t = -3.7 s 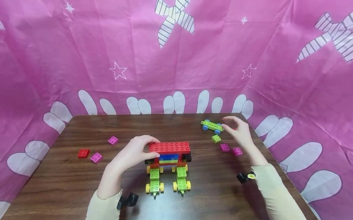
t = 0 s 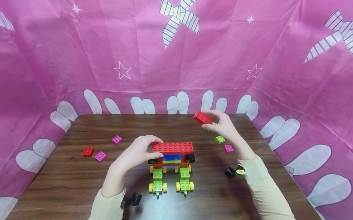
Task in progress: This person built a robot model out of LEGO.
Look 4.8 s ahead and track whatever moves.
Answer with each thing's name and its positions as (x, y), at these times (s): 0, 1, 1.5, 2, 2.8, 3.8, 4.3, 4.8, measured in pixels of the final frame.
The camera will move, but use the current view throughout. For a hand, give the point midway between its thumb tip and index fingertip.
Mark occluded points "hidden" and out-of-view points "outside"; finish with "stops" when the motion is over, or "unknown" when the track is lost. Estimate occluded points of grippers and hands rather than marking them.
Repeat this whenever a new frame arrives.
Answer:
red 2x4 brick: (203, 119) (178, 136) (173, 144) stops
right hand: (206, 119) (179, 139) (175, 146) stops

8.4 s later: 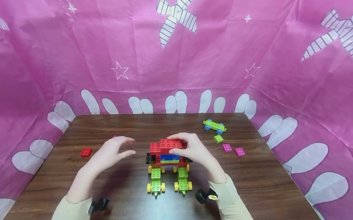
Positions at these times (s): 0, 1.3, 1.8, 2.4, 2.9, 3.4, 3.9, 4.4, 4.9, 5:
pink 2x2 brick: (98, 157) (98, 157) (98, 157) (98, 157) (100, 156) (100, 157) (100, 156) (107, 146) (122, 140) (125, 139)
left hand: (136, 148) (104, 158) (104, 158) (105, 158) (104, 158) (104, 159) (104, 158) (113, 148) (128, 139) (131, 138)
right hand: (171, 146) (171, 145) (171, 145) (171, 145) (170, 146) (170, 146) (169, 146) (164, 148) stops

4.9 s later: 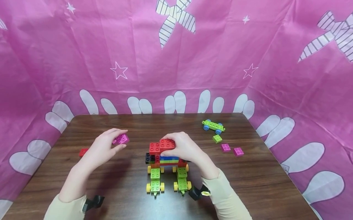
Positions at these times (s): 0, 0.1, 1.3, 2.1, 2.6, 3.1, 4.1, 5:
pink 2x2 brick: (122, 139) (125, 139) (147, 144) stops
left hand: (128, 139) (130, 138) (153, 146) (156, 146) stops

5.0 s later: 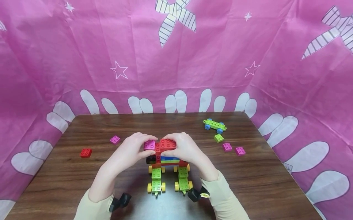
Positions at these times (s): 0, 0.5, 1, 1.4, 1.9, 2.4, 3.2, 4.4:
pink 2x2 brick: (115, 140) (115, 140) (115, 140) (115, 140) (115, 140) (115, 140) (115, 140) (118, 133)
left hand: (159, 148) (158, 148) (148, 144) (131, 132) (121, 129) (119, 136) (118, 142) (122, 133)
right hand: (164, 149) (164, 150) (163, 148) (155, 144) (151, 147) stops

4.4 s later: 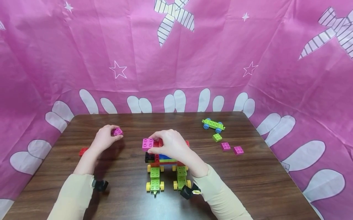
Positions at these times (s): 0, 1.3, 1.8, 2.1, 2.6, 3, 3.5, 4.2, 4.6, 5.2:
pink 2x2 brick: (117, 132) (132, 132) (139, 141) (140, 142) (140, 141) (140, 141) stops
left hand: (121, 132) (138, 133) (145, 143) (146, 144) (147, 143) (147, 142) (147, 143) (148, 143) stops

